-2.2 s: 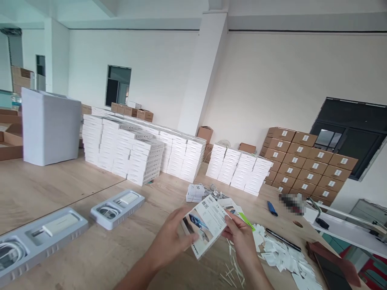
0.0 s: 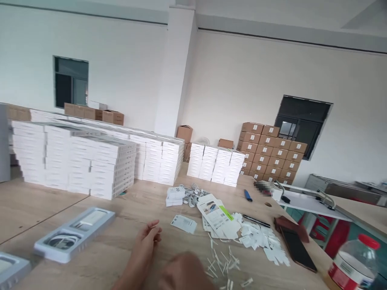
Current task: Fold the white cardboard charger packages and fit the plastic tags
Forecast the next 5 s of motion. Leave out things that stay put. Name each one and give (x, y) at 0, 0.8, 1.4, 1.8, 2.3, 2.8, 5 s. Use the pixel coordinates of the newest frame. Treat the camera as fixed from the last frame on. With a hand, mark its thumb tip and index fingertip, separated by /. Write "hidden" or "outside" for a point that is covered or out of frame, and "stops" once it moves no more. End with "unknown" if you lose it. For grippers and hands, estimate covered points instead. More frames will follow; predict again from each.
flat white and green charger package: (215, 213) (215, 213) (211, 217) (204, 213) (170, 275) (172, 289) (165, 247)
left hand: (163, 222)/(162, 219) (178, 232)/(179, 233) (181, 238)/(182, 242) (175, 226)/(179, 222) (173, 247)/(179, 236) (183, 255)/(188, 245) (160, 221)/(168, 209)
right hand: (161, 278)/(162, 277) (212, 231)/(215, 219) (207, 234)/(212, 225) (215, 217)/(211, 207) (198, 230)/(195, 214) (203, 244)/(203, 246) outside

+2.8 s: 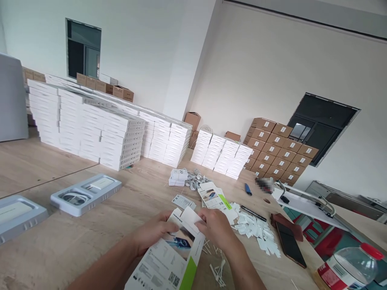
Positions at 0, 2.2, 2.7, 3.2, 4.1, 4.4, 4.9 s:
flat white and green charger package: (169, 255) (171, 213) (160, 198) (171, 228) (176, 277) (176, 281) (171, 283)
small white plastic hang tag: hidden hidden hidden hidden (257, 240) (258, 241) (241, 227)
left hand: (180, 229)/(185, 221) (160, 196)/(169, 186) (148, 190)/(155, 180) (169, 203)/(172, 199) (184, 230)/(189, 223) (184, 232)/(186, 229) (185, 225)/(182, 239)
right hand: (199, 223)/(199, 225) outside unknown

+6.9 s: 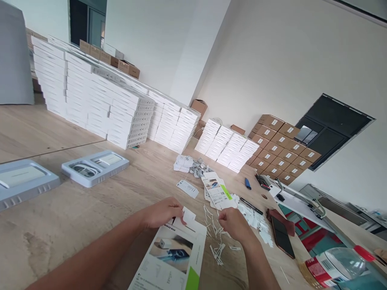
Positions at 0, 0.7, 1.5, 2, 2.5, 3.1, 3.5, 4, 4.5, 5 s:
flat white and green charger package: (172, 258) (179, 255) (175, 247) (176, 247) (180, 245) (183, 244) (186, 243) (189, 242) (191, 242) (181, 228)
small white plastic hang tag: (189, 216) (193, 212) (191, 207) hidden hidden hidden hidden hidden hidden hidden
left hand: (186, 216)/(185, 226) (189, 212)/(187, 222) (185, 206)/(188, 204) (191, 213)/(191, 205) (192, 212)/(194, 206) (192, 211)/(193, 208) (194, 208)/(191, 210) (197, 204)/(190, 206) (196, 203)/(195, 206) (183, 184)/(198, 187)
right hand: (225, 221)/(220, 225) (198, 209)/(196, 211) (197, 212)/(190, 214) (198, 210)/(192, 215) (198, 216)/(200, 196) (200, 213)/(201, 203) (201, 211)/(204, 204) (201, 208)/(205, 203) (203, 208)/(204, 200) (214, 193)/(212, 189)

